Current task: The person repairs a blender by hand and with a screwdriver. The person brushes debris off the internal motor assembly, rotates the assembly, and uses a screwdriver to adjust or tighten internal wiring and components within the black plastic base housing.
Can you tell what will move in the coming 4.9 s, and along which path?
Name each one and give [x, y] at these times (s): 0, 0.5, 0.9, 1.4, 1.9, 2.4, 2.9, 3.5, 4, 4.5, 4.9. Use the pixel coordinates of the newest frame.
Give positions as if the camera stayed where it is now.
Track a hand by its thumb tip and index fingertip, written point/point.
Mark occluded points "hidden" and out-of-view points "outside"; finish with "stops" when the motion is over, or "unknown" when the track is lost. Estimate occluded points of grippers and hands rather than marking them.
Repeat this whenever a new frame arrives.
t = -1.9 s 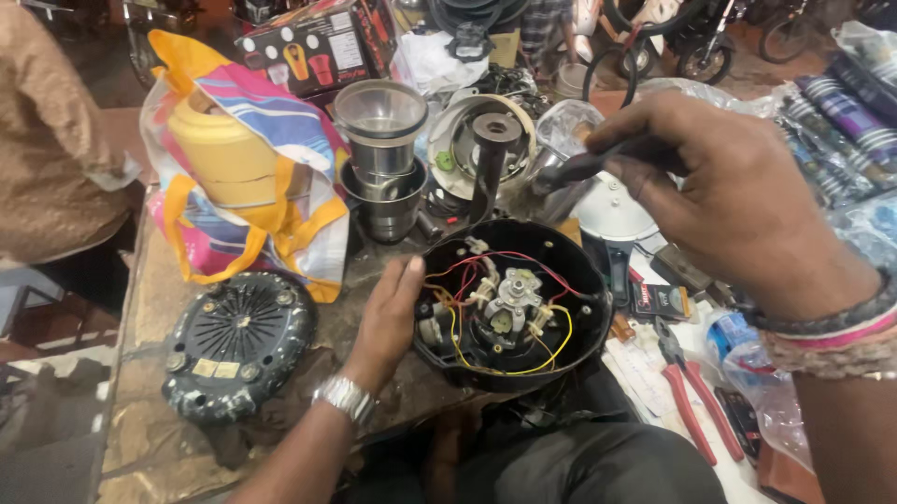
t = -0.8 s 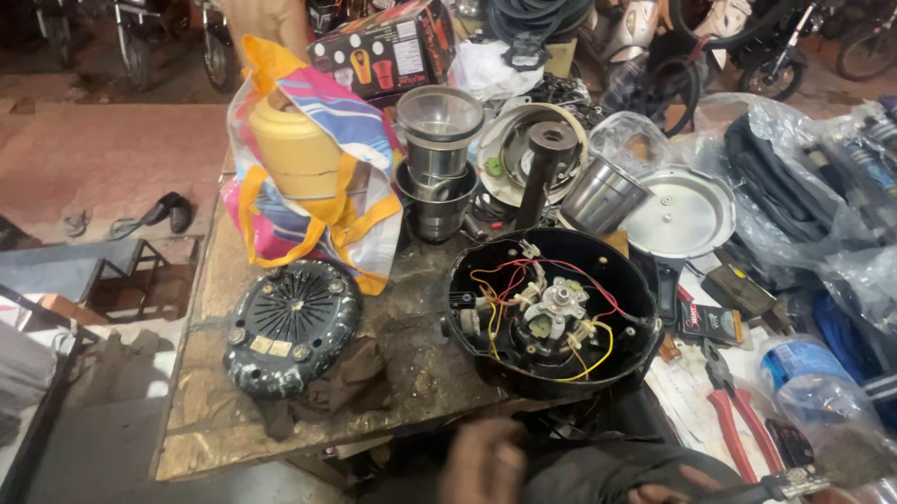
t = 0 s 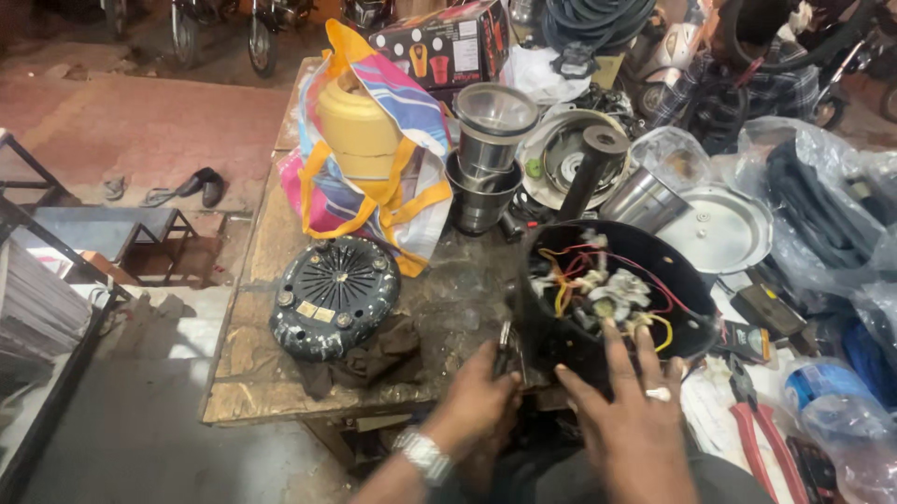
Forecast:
black blender base housing with motor: [614, 301] [622, 313] [626, 303] [632, 310] [632, 319] [632, 319] [632, 319] [632, 319] [632, 319] [632, 319] [603, 322]
dark-handled paintbrush: [503, 350] [455, 348] [477, 359] [524, 466] [488, 446] [507, 453] [595, 454] [680, 470] [620, 455] [769, 323] [712, 293]
left hand: [508, 368]/[497, 348] [465, 361]/[464, 341] [489, 392]/[480, 363] [534, 446]/[530, 429] [480, 457]/[498, 476] [499, 453]/[525, 473] [467, 495]/[443, 485] outside/[489, 499] [515, 434]/[513, 363] [472, 331]/[450, 312] [494, 254]/[521, 291]
right hand: [589, 404]/[583, 357] [610, 420]/[579, 375] [639, 425]/[602, 383] [651, 418]/[634, 386] [656, 443]/[643, 412] outside/[505, 493] [659, 483]/[630, 464] outside/[723, 486] [626, 494]/[620, 456] [759, 353]/[765, 323] [710, 301]/[714, 285]

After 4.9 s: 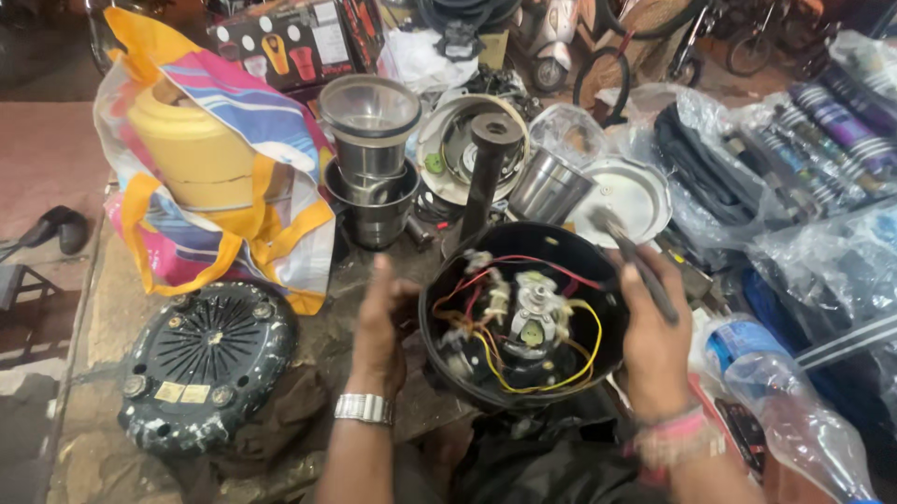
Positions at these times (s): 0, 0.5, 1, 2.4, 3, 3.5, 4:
black blender base housing with motor: [521, 315] [520, 313] [525, 340] [503, 308] [495, 298] [504, 302] [504, 311]
dark-handled paintbrush: [634, 259] [631, 257] [708, 260] [673, 207] [591, 247] [586, 272] [601, 264]
left hand: [381, 258]/[426, 291] [428, 286]/[439, 238] [435, 295]/[445, 238] [403, 243]/[425, 210] [402, 240]/[420, 208] [412, 240]/[434, 210] [417, 244]/[440, 216]
right hand: [632, 271]/[635, 249] [620, 278]/[627, 251] [732, 306]/[718, 267] [706, 191]/[709, 193] [564, 240]/[587, 249] [539, 265]/[559, 266] [540, 276]/[574, 284]

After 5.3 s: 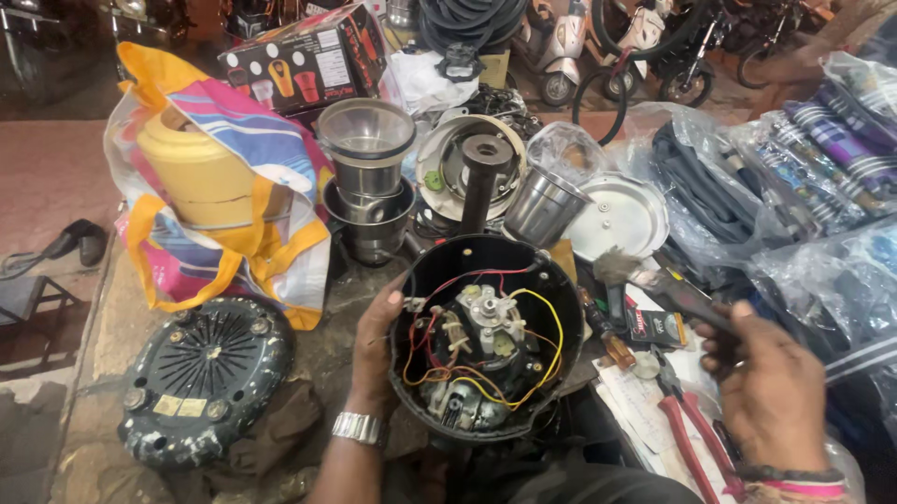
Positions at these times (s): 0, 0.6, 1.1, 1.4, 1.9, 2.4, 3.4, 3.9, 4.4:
black blender base housing with motor: [486, 339] [478, 348] [493, 339] [490, 341] [489, 341] [485, 342] [490, 343] [492, 341] [500, 356]
dark-handled paintbrush: [670, 290] [630, 320] hidden hidden hidden hidden hidden hidden hidden
orange-handled screwdriver: [615, 349] [615, 349] [624, 340] [638, 323] [767, 234] [678, 257] [614, 311] [594, 339] [594, 339]
black-handled screwdriver with amber collar: hidden hidden hidden hidden [598, 326] [598, 326] [598, 326] [723, 247] [603, 338]
left hand: [391, 296]/[418, 274] [386, 307]/[394, 278] [395, 307]/[408, 282] [394, 308]/[409, 280] [391, 304]/[417, 272] [395, 304]/[421, 270] [394, 302]/[422, 269] [399, 308]/[418, 268] [419, 330]/[426, 264]
right hand: [745, 310]/[723, 312] [676, 345]/[660, 336] [618, 356]/[634, 339] [643, 342]/[657, 316] [756, 177]/[775, 160] [706, 216]/[730, 212] [598, 341]/[620, 310] [768, 231]/[762, 227] [613, 346]/[652, 283]

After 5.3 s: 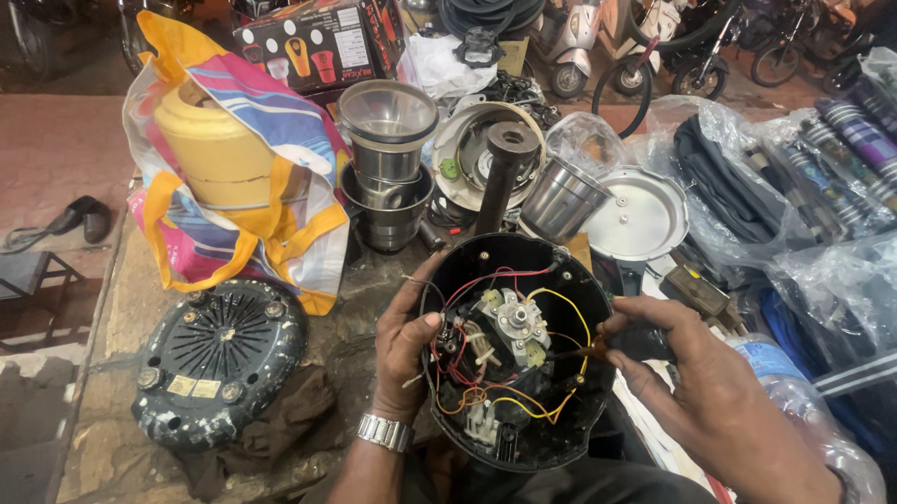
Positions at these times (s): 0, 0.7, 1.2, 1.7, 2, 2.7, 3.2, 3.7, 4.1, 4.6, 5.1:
black blender base housing with motor: [516, 350] [506, 337] [508, 328] [506, 337] stops
black-handled screwdriver with amber collar: [614, 340] [599, 301] [591, 301] [599, 298] [583, 308] [604, 308] [572, 305] [584, 294] [603, 297] [603, 299] [605, 308]
left hand: [433, 320]/[440, 253] [416, 301]/[431, 246] stops
right hand: [615, 369]/[622, 303] [618, 237]/[602, 232] [622, 252]/[608, 265] [633, 245]/[619, 257] [583, 258]/[589, 277] [631, 253]/[621, 250] [576, 298]/[592, 266] [584, 311]/[595, 242] [594, 310]/[614, 242] [589, 312]/[610, 248] [599, 319]/[620, 273]

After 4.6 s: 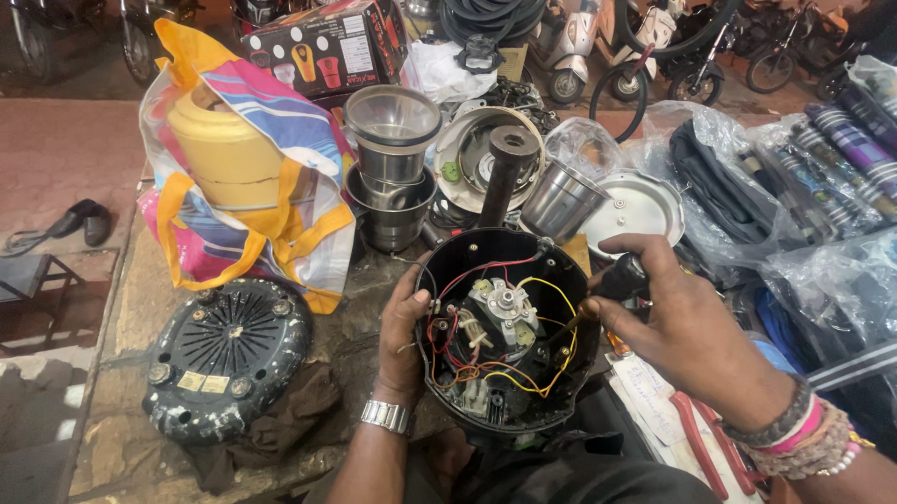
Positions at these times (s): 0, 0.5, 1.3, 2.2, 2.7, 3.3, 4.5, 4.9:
black-handled screwdriver with amber collar: [603, 294] [605, 303] [589, 293] [584, 294] [587, 281] [602, 279] [597, 297] [595, 296]
right hand: [590, 308]/[609, 247] [600, 315]/[619, 271] [573, 292]/[571, 278] [566, 281]/[578, 245] [588, 264]/[601, 240] [572, 286]/[580, 248] [596, 272]/[604, 252] [592, 288]/[576, 267]

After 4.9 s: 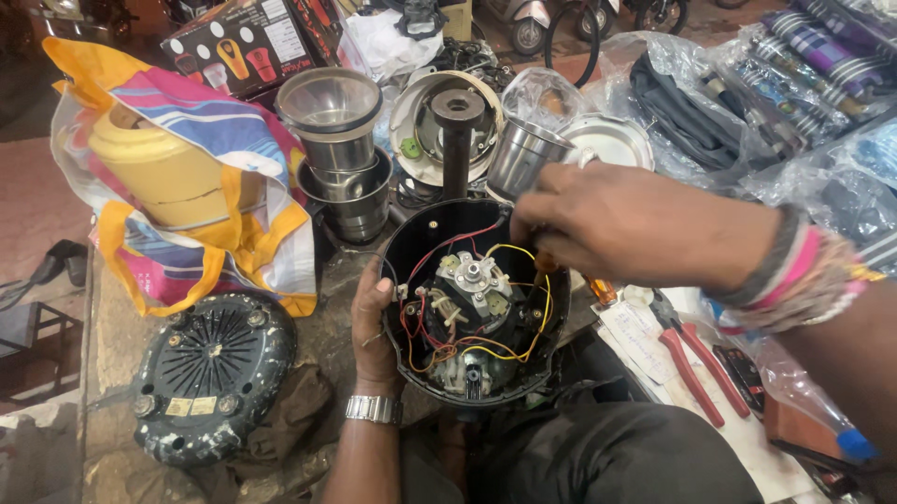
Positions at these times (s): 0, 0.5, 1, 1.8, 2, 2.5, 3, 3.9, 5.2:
black blender base housing with motor: [474, 305] [475, 305] [473, 305] [471, 306] [473, 305] [472, 305] [469, 303] [490, 325] [485, 321]
black-handled screwdriver with amber collar: [548, 258] [553, 259] [551, 251] [552, 255] [541, 264] [549, 262] [538, 244] [554, 361] [539, 356]
left hand: [381, 282]/[400, 238] [382, 283]/[401, 240] [380, 284]/[398, 241] [379, 283]/[398, 240] [379, 282]/[399, 239] [379, 284]/[397, 241] [378, 282]/[399, 237] [400, 308]/[405, 241] [395, 303]/[400, 242]
right hand: [541, 251]/[526, 231] [513, 278]/[496, 238] [542, 244]/[564, 205] [518, 262]/[536, 212] [515, 270]/[494, 234] [527, 287]/[506, 245] [529, 263]/[515, 200] [562, 384]/[561, 333] [544, 387]/[527, 323]

